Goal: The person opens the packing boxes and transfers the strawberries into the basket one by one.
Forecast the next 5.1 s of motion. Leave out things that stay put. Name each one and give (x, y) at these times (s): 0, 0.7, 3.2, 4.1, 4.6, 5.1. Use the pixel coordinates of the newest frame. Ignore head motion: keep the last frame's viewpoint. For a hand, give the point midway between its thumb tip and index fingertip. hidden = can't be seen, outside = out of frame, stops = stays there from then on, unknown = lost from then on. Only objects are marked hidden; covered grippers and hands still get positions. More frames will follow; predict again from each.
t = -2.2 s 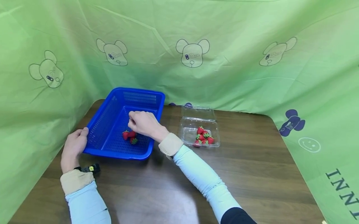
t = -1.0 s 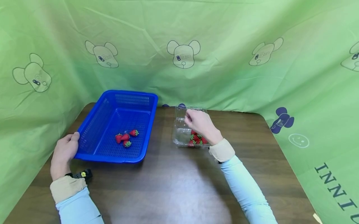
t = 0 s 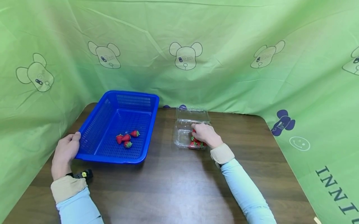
red strawberry: (194, 131) (193, 129) hidden hidden (134, 140) (134, 140)
right hand: (198, 133) (197, 129) (133, 134) (129, 132) (131, 126) (145, 118)

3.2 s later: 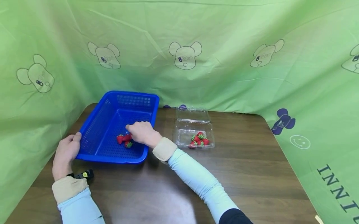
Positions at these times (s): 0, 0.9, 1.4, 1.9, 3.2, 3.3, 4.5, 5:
red strawberry: (200, 136) (200, 136) (200, 136) (200, 136) (199, 134) (199, 134) (198, 128) (183, 119)
right hand: (134, 134) (130, 132) (131, 126) (145, 118) (203, 132) (204, 134) (201, 128) (185, 121)

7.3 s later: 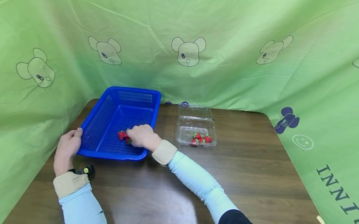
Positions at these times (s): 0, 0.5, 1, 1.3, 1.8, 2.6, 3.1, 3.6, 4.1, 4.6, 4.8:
red strawberry: (197, 136) (197, 136) (197, 136) (197, 136) (197, 136) (197, 136) (195, 135) (193, 129) (183, 119) (166, 118) (159, 118)
right hand: (134, 141) (132, 139) (136, 128) (152, 119) (178, 113) (202, 137) (202, 137) (196, 130) (185, 119) (168, 118) (160, 118)

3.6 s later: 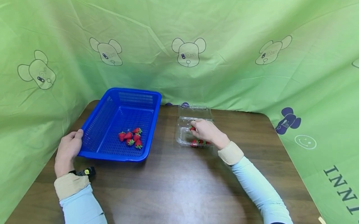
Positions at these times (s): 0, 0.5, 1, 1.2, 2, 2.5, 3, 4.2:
red strawberry: (193, 129) (183, 119) (167, 118) (159, 118) (139, 125) (137, 132) hidden (144, 140)
right hand: (196, 130) (186, 120) (169, 118) (161, 118) (141, 127) (140, 134) (140, 135) (176, 112)

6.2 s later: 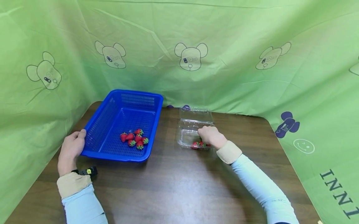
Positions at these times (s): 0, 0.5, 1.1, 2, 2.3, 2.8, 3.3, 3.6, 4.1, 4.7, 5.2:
red strawberry: hidden hidden hidden (160, 111) (150, 113) (142, 120) (141, 126) (144, 126) (149, 125) stops
right hand: (209, 138) (209, 136) (203, 129) (163, 107) (151, 108) (144, 115) (142, 121) (143, 122) (142, 114) (164, 109) (188, 121)

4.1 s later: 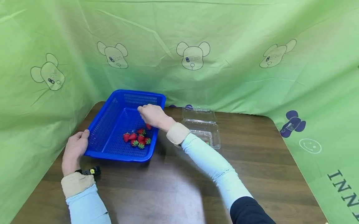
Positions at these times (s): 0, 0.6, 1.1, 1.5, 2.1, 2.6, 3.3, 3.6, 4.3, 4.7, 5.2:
red strawberry: (205, 144) (205, 144) (205, 144) (205, 144) (204, 142) (202, 133) (184, 113) (170, 106) (141, 103) (124, 106) hidden
right hand: (145, 114) (167, 109) (190, 121) (206, 136) (208, 146) (206, 136) (186, 115) (171, 108) (143, 106) (127, 109) (113, 117)

